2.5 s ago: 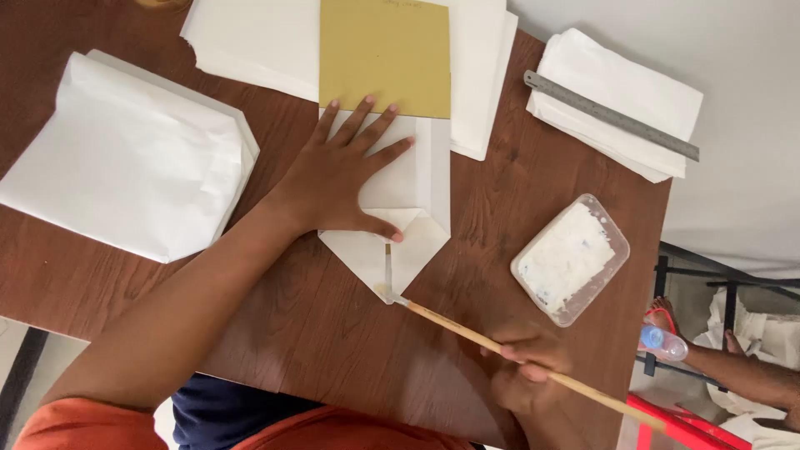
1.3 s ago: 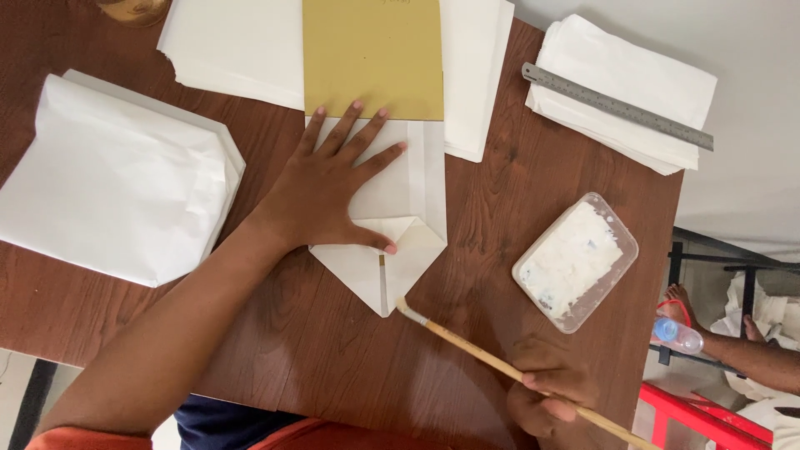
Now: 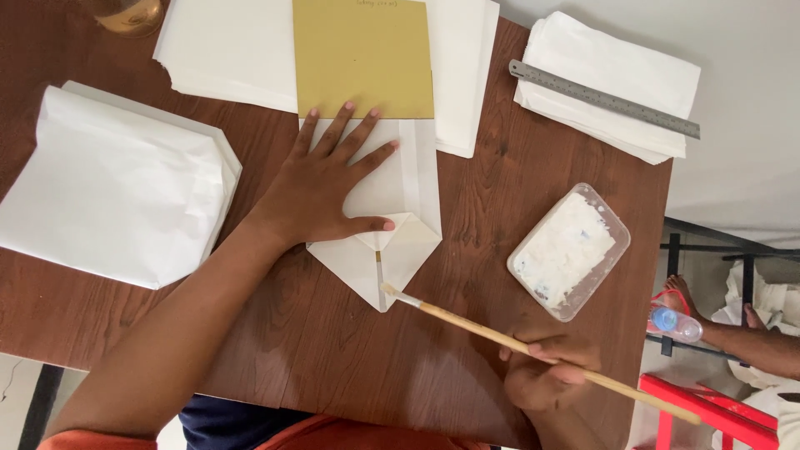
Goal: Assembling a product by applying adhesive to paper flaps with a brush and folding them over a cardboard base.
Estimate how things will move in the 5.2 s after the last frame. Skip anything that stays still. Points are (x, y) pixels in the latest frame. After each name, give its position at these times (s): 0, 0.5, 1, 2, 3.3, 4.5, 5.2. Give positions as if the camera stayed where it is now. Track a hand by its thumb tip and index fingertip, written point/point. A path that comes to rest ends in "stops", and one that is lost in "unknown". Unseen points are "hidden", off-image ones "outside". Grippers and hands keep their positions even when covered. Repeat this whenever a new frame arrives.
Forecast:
long wooden glue brush: (540, 354) (622, 294) (597, 282) stops
folded white paper bag: (378, 195) (382, 197) (384, 207) (379, 221) (387, 218) (378, 244) (377, 244)
left hand: (394, 228)/(395, 142) (390, 229)/(398, 146) (389, 228)/(393, 151) (344, 307)/(343, 296) (369, 307)/(361, 295) (349, 317)/(352, 333) (379, 336)/(359, 324)
right hand: (578, 374)/(540, 349) (649, 294)/(636, 300) (606, 311)/(591, 305) (442, 282)/(433, 280) (430, 286)/(437, 290) (419, 316)/(419, 323) (410, 326)/(411, 312)

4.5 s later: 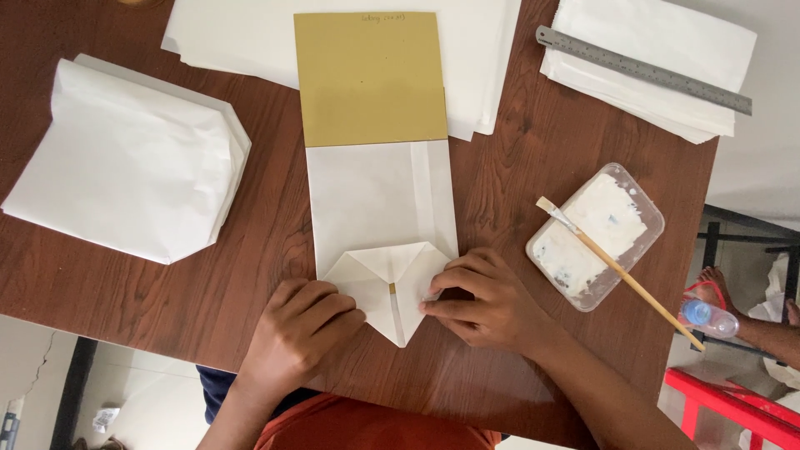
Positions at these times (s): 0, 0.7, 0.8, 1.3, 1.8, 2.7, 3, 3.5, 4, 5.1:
folded white paper bag: (384, 228) (383, 228) (382, 228) (378, 224) (376, 225) (376, 221) (378, 221) (385, 217) (387, 214) (377, 211)
left hand: (353, 302)/(354, 319) (382, 323)/(362, 310) (387, 324)/(368, 315) (375, 296)/(373, 300) (373, 285)/(374, 283) (375, 272)/(364, 278) (378, 267)/(363, 259) (383, 261)/(362, 251) (381, 264)/(360, 254) (356, 299)/(370, 247)
right hand: (425, 303)/(425, 311) (416, 313)/(416, 298) (415, 315)/(420, 292) (412, 293)/(411, 290) (397, 283)/(400, 285) (399, 279)/(417, 270) (405, 292)/(416, 268) (422, 299)/(419, 263) (415, 300)/(418, 261) (392, 272)/(394, 244)

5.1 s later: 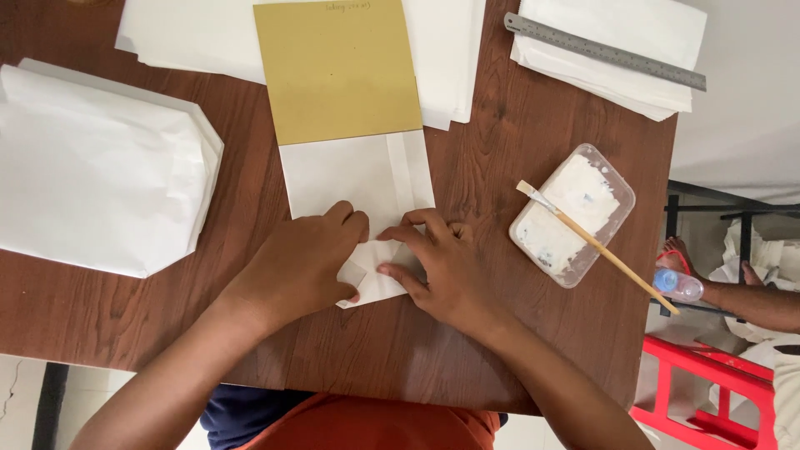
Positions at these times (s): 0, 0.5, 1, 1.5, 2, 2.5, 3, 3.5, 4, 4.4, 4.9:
folded white paper bag: (362, 205) (371, 226) (374, 233) (398, 260) (331, 344) (316, 321) (593, 263) (433, 274) (97, 263) (54, 223) (54, 223)
yellow cardboard template: (342, 95) (352, 105) (354, 107) (366, 112) (154, 273) (102, 268) (230, 241) (277, 272) (366, 293) (381, 272) (396, 284)
left hand: (348, 295)/(358, 242) (370, 321)/(369, 303) (366, 334)/(372, 310) (368, 358)/(345, 306) (125, 352)/(98, 293) (45, 360)/(42, 295) (156, 301)/(155, 260) (281, 378)/(285, 339) (174, 331)/(208, 374) (144, 326)/(132, 389) outside
right hand: (383, 265)/(382, 237) (399, 307)/(402, 305) (437, 259)/(454, 226) (467, 292)/(478, 245) (428, 363)/(417, 320) (411, 363)/(414, 379) (571, 365)/(564, 366) (483, 366)/(488, 358) (447, 330)/(448, 308) (462, 351)/(462, 322) (450, 397)/(448, 375)

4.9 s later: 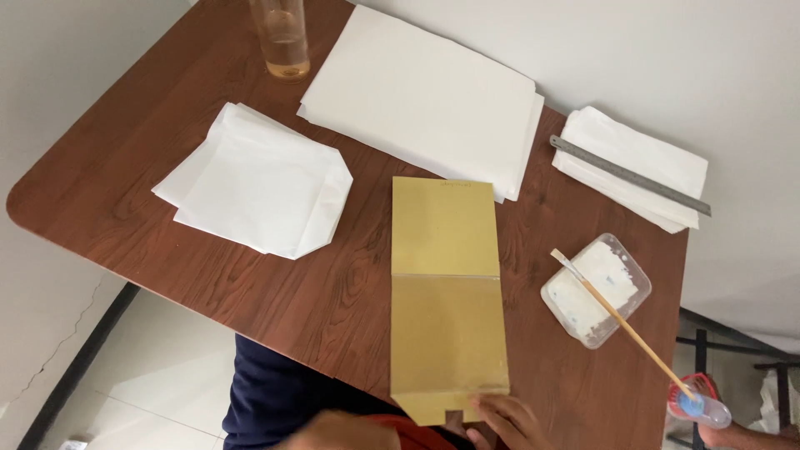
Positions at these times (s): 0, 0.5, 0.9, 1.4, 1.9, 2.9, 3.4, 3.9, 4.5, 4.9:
yellow cardboard template: (448, 300) (447, 297) (447, 297) (447, 297) (447, 297) (491, 322) (728, 335) (709, 321) (672, 305) (676, 309)
white paper sheet: (422, 98) (422, 98) (422, 98) (426, 109) (422, 181) (358, 280) (412, 275) (389, 288) (371, 282) (394, 268)
left hand: outside outside/(417, 443) (359, 155)/(401, 134) (388, 122)/(394, 122) (405, 213)/(418, 210) (260, 331)/(252, 335) (432, 375)/(393, 362) (409, 401)/(399, 329) (417, 380)/(432, 379) (407, 350)/(404, 354)
right hand: (473, 426)/(475, 401) outside outside outside outside/(615, 442) outside/(540, 415) outside outside outside/(710, 444) outside/(718, 443)

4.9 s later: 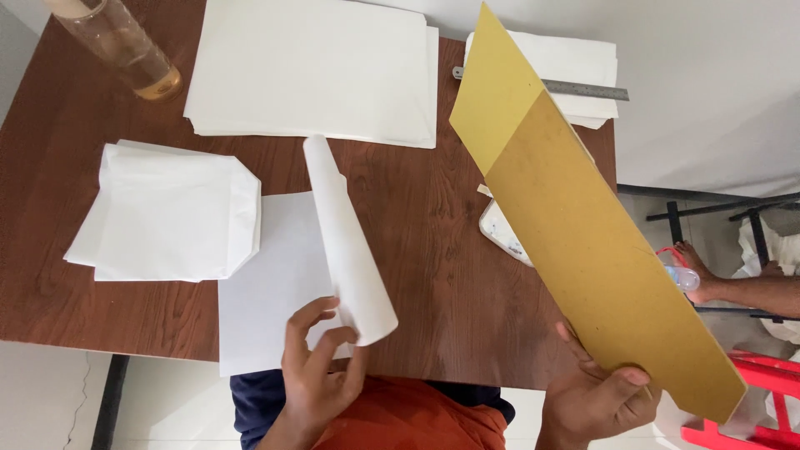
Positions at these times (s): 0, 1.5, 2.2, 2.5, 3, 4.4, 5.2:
yellow cardboard template: (585, 219) (404, 224) (399, 221) stops
white paper sheet: (306, 269) (330, 251) (331, 264) (333, 265) (328, 261) (333, 244) (330, 245)
left hand: (357, 333)/(354, 338) (332, 283)/(321, 256) (334, 285)/(317, 249) (333, 284)/(315, 246) (333, 291)/(309, 250) (376, 323)/(332, 247) (377, 326)/(337, 249)
right hand: (642, 370)/(650, 325) (405, 321)/(403, 283) (411, 326)/(413, 303) (412, 322)/(413, 293) (459, 291)/(474, 274) (405, 328)/(417, 286) (415, 323)/(414, 289)

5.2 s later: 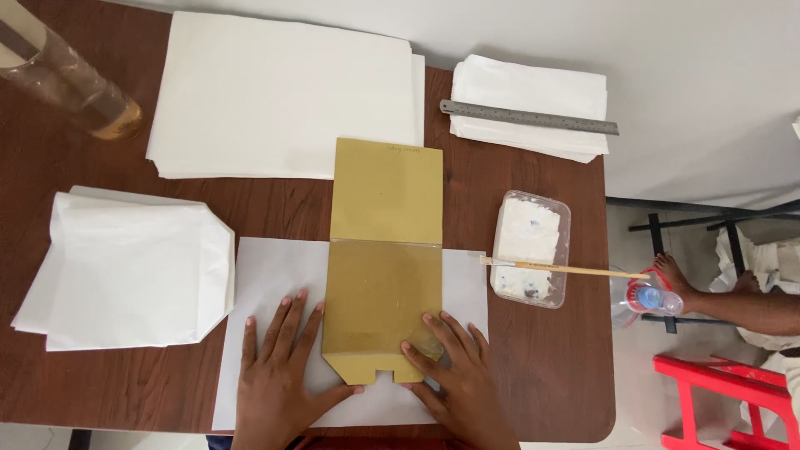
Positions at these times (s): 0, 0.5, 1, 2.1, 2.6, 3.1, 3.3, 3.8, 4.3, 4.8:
yellow cardboard template: (385, 262) (386, 266) (386, 263) (384, 268) (387, 266) (387, 268) (406, 263) (414, 251) stops
white paper sheet: (312, 300) (315, 301) (315, 303) (315, 304) (301, 332) (307, 341) (361, 342) (381, 343) (384, 340) (392, 340)
left hand: (364, 384)/(319, 305) (363, 390)/(328, 308) (364, 388)/(327, 308) (361, 389)/(329, 312) (258, 396)/(206, 373) (262, 426)/(263, 412) (336, 437)/(345, 422) (377, 434)/(380, 432) (368, 369)/(369, 324) (376, 388)/(382, 336)
right hand: (404, 380)/(403, 345) (407, 384)/(404, 354) (408, 383)/(404, 352) (411, 383)/(409, 335) (422, 380)/(409, 340) (420, 379)/(423, 345) (423, 379)/(433, 343) (420, 390)/(410, 358) (417, 389)/(410, 357) (415, 386)/(416, 345)

